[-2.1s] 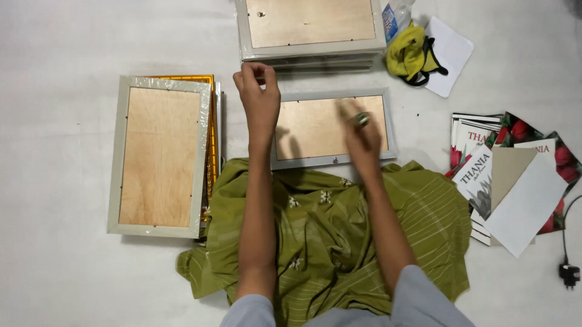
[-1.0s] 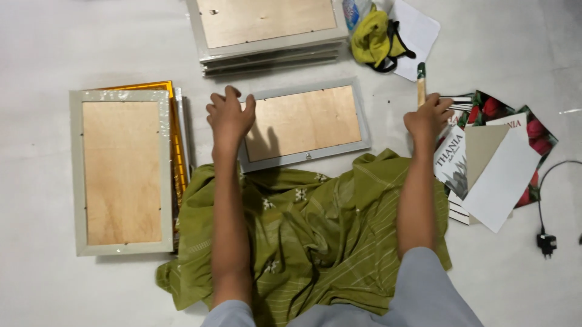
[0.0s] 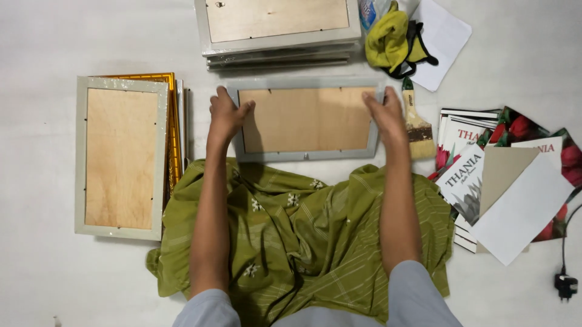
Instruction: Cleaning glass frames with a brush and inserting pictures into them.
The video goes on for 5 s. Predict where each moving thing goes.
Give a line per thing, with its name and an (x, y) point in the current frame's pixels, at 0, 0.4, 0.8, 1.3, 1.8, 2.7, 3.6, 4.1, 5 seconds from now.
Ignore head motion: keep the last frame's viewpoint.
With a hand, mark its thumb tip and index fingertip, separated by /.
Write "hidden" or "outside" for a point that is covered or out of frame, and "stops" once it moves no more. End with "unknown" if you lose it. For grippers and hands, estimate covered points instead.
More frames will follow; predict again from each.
gold picture frame with wooden backing: (306, 119) (308, 84) (304, 87) (285, 113) (288, 113) (295, 117) stops
paintbrush with green-tipped wooden handle: (416, 122) (416, 122) (416, 122) (416, 122) (416, 122) (416, 122) (371, 87) (372, 98) (382, 123)
left hand: (252, 103)/(225, 92) (243, 89)/(216, 81) (198, 85)/(210, 99) (223, 110)/(219, 119) (223, 113)/(219, 122) (221, 114)/(209, 114) (209, 127)/(196, 122) (216, 123)/(206, 134) (223, 128)/(201, 131)
right hand: (362, 94)/(372, 94) (380, 90)/(390, 73) (368, 90)/(381, 81) (359, 104)/(365, 107) (347, 97)/(361, 101) (375, 103)/(379, 104) (345, 85)/(348, 73) (351, 96)/(352, 80) (369, 116)/(371, 99)

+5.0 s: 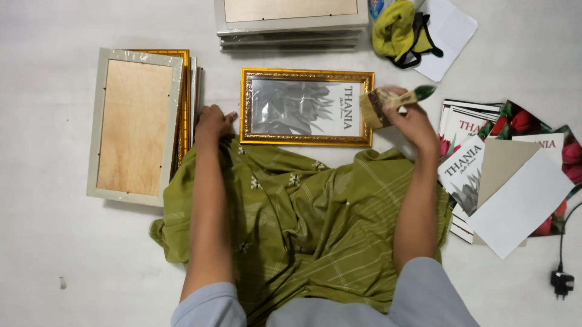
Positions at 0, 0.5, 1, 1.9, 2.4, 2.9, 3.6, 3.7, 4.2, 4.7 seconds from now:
paintbrush with green-tipped wooden handle: (393, 103) (361, 125) (323, 118) (228, 105) (209, 66) (374, 70) (349, 73) (394, 76) (370, 88) (377, 130)
left hand: (236, 113)/(215, 115) (237, 114)/(217, 116) (241, 114)/(221, 116) (242, 108)/(227, 109) (243, 106)/(227, 110) (250, 106)/(233, 108) (253, 105)/(235, 107) (254, 104)/(237, 106) stops
right hand: (382, 108)/(386, 90) (351, 136)/(352, 124) (327, 122)/(332, 118) (254, 115)/(258, 111) (231, 71)/(229, 59) (379, 62)/(387, 64) (362, 64)/(368, 65) (401, 67)/(405, 60) (376, 87)/(379, 78) (385, 132)/(382, 126)

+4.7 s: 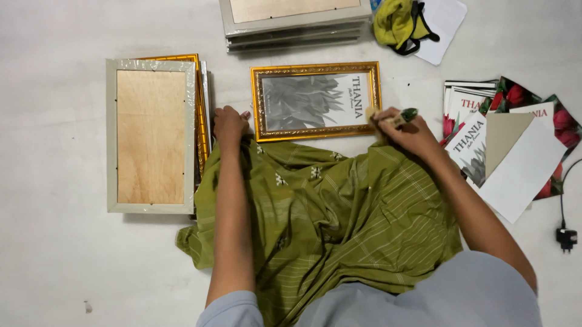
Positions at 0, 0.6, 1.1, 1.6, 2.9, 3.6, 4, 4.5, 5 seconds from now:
paintbrush with green-tipped wooden handle: (389, 119) (302, 121) (370, 102) (276, 100) (390, 48) (249, 102) (251, 65) (315, 120) (287, 130)
right hand: (382, 124)/(378, 119) (283, 125)/(285, 129) (357, 98)/(363, 96) (267, 97)/(266, 94) (380, 50)/(382, 53) (246, 111)/(252, 108) (242, 66)/(240, 63) (307, 110)/(307, 111) (283, 131)/(274, 126)

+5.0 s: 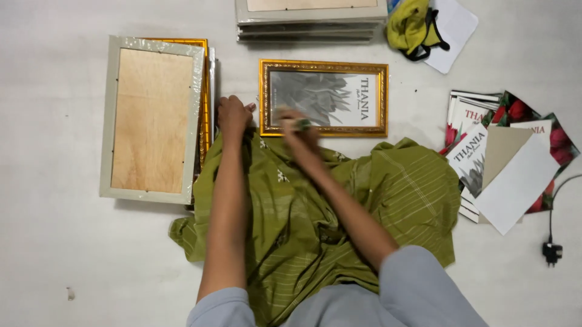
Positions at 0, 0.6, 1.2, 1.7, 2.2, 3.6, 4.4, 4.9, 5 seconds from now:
paintbrush with green-tipped wooden handle: (295, 124) (415, 106) (289, 53) (359, 58) (294, 116) (347, 71) (368, 50) (270, 70) (269, 93)
right hand: (291, 125)/(283, 120) (403, 97)/(406, 98) (282, 59)/(282, 54) (344, 53)/(350, 57) (287, 125)/(284, 120) (341, 75)/(341, 79) (363, 51)/(367, 53) (275, 69)/(257, 57) (282, 97)/(260, 87)

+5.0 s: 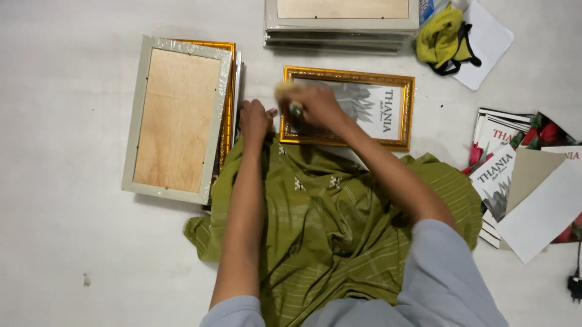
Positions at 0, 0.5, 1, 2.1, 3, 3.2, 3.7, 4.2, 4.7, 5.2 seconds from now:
paintbrush with green-tipped wooden handle: (289, 100) (451, 133) (424, 155) (485, 63) (391, 76) (454, 93) (395, 109) (490, 129) (427, 139) (421, 155)
left hand: (274, 109)/(259, 110) (278, 111)/(262, 112) (278, 113)/(261, 114) (278, 113)/(263, 116) (278, 112)/(264, 116) (279, 114)/(264, 116) (281, 116)/(264, 117) (282, 116)/(265, 118) stops
right hand: (303, 105)/(280, 93) (393, 124)/(390, 118) (328, 141)/(323, 134) (418, 60)/(416, 54) (358, 74)/(357, 66) (429, 87)/(428, 85) (311, 99)/(316, 107) (389, 117)/(387, 113) (377, 134)/(376, 129) (331, 147)/(330, 142)

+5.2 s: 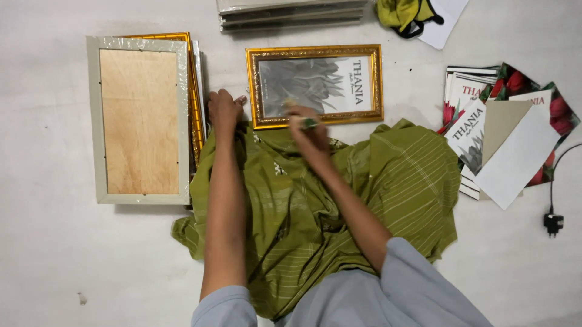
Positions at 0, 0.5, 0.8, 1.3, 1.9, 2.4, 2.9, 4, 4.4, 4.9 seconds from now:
gold picture frame with wooden backing: (315, 86) (315, 86) (315, 86) (315, 86) (309, 89) (324, 52) (318, 81) (307, 70) (306, 67) (302, 66)
paintbrush with green-tipped wooden handle: (300, 116) (422, 81) (426, 74) (420, 63) (438, 52) stops
left hand: (245, 99)/(228, 102) (253, 94)/(243, 71) (332, 121)/(309, 96) (319, 120)/(317, 103) (262, 75)/(228, 74) (252, 43)/(235, 45) (239, 87)/(233, 87) (305, 87)/(289, 61) (365, 97)/(374, 86) (366, 94)/(378, 85)
right hand: (291, 121)/(289, 115) (411, 78)/(401, 82) (407, 82)/(417, 77) (394, 78)/(408, 73) (358, 76)/(373, 72) (380, 48)/(390, 40) (390, 78)/(385, 71) (371, 48)/(371, 52) (368, 37)/(366, 42) (364, 42)/(364, 43)

